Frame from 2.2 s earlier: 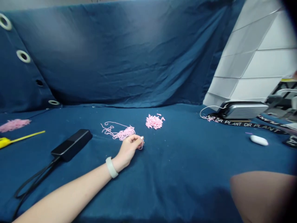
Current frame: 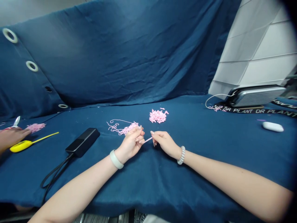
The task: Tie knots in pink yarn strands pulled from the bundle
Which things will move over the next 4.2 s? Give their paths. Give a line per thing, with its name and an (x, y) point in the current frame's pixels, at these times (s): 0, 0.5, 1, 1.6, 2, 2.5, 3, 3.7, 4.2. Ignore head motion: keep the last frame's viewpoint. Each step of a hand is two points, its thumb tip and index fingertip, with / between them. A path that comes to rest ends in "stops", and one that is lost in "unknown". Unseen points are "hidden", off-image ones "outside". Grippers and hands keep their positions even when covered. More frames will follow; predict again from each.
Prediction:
pink yarn strand: (148, 140) (150, 141) (150, 148) (152, 145) (154, 146) (157, 139) (154, 138) (154, 139) (151, 135)
left hand: (143, 127)/(142, 129) (151, 134)/(150, 137) (155, 140)/(154, 147) (157, 141)/(153, 147) (157, 141)/(157, 146) (159, 144)/(157, 148) (157, 140)/(156, 145) (156, 139)/(156, 144) (150, 136)/(151, 145)
right hand: (150, 131)/(154, 144) (152, 132)/(155, 137) (151, 137)/(153, 142) (151, 138)/(152, 150) (153, 133)/(153, 139) (158, 125)/(156, 135) (154, 132)/(150, 135) (154, 132)/(157, 140) (154, 134)/(157, 141)

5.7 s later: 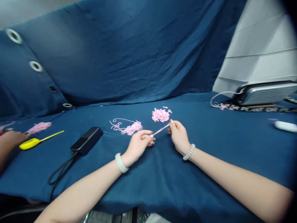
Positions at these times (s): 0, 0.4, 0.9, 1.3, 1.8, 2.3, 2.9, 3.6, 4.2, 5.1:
pink yarn strand: (161, 129) (163, 131) (166, 143) (159, 140) (155, 139) (155, 138) (157, 142) (156, 139) (153, 144) (158, 140)
left hand: (153, 135)/(153, 132) (160, 142)/(159, 144) (166, 152)/(167, 151) (158, 138)/(160, 143) (153, 133)/(155, 134) (154, 134)/(155, 133) (156, 135)/(157, 137) (156, 136)/(153, 141) (157, 137)/(155, 141) (160, 140)/(158, 145)
right hand: (170, 120)/(169, 125) (170, 119)/(168, 125) (167, 117)/(169, 122) (160, 125)/(162, 132) (156, 129)/(159, 137) (156, 129)/(159, 136) (159, 126)/(161, 133) (158, 130)/(159, 135) (154, 135)/(151, 134) (157, 128)/(159, 139)

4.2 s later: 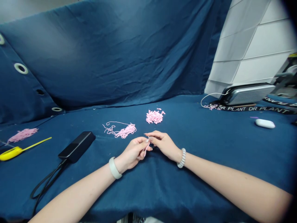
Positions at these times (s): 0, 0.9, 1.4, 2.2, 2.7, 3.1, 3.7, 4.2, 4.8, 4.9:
pink yarn strand: (147, 147) (151, 143) (149, 142) (150, 141) (151, 137) (149, 135) (148, 138) (150, 145) stops
left hand: (150, 140)/(149, 145) (154, 143)/(152, 148) (152, 142)/(151, 148) (153, 143)/(153, 144) (151, 141)/(152, 145) (149, 140)/(151, 141) (149, 138)/(149, 139) (153, 146)/(150, 147) stops
right hand: (148, 138)/(144, 137) (150, 131)/(152, 142) (149, 142)/(147, 143) (150, 136)/(152, 142) (153, 131)/(153, 137) (149, 135)/(153, 143) (150, 135)/(151, 138) (148, 142)/(149, 142) (148, 135)/(152, 142) (149, 133)/(153, 145)

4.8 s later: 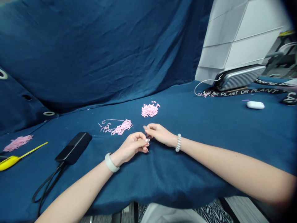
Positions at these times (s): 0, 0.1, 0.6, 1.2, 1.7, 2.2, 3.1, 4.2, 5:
pink yarn strand: (148, 139) (146, 138) (145, 135) (142, 135) (143, 137) (144, 137) hidden (142, 134) (143, 132)
left hand: (149, 141)/(146, 142) (148, 139)/(145, 141) (144, 134)/(142, 137) (143, 133)/(140, 137) (144, 136)/(142, 138) (146, 136)/(145, 139) (139, 134)/(139, 134) (141, 134)/(137, 130) (141, 133)/(138, 130)
right hand: (142, 130)/(147, 136) (143, 127)/(148, 138) (145, 134)/(148, 138) (144, 139)/(145, 143) (145, 137)/(142, 137) (146, 137)/(144, 139) (146, 136)/(145, 138) (144, 134)/(142, 137) (146, 129)/(148, 133)

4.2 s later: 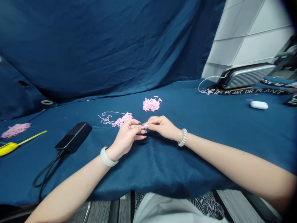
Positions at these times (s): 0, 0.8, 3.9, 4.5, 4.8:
pink yarn strand: (112, 112) (112, 112) (117, 113) (115, 110) (110, 96)
left hand: (143, 127)/(139, 123) (143, 126)/(139, 123) (115, 112)/(115, 114) (115, 108)/(114, 110) (124, 102)/(125, 102)
right hand: (146, 127)/(143, 130) (148, 122)/(149, 126) (214, 39)/(202, 0) (149, 115)/(146, 109) (140, 119)/(140, 103)

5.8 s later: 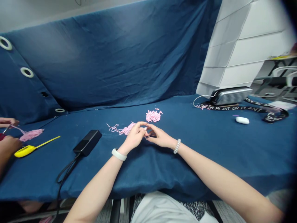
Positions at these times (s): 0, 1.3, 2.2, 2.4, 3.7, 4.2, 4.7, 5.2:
pink yarn strand: (146, 133) (147, 122) (144, 121) (146, 122) (143, 138) (152, 128) (145, 142) (144, 135)
left hand: (147, 129)/(148, 124) (129, 117)/(131, 124) (121, 118)/(124, 115) (125, 119)/(125, 117) (137, 122)/(138, 123) (140, 124)/(140, 126) (143, 126)/(143, 127) (138, 122)/(139, 124)
right hand: (147, 138)/(145, 132) (158, 123)/(160, 125) (168, 113)/(169, 109) (173, 114)/(174, 109) (145, 138)/(146, 144) (176, 107)/(175, 111) (162, 117)/(161, 118) (149, 133)/(150, 138)

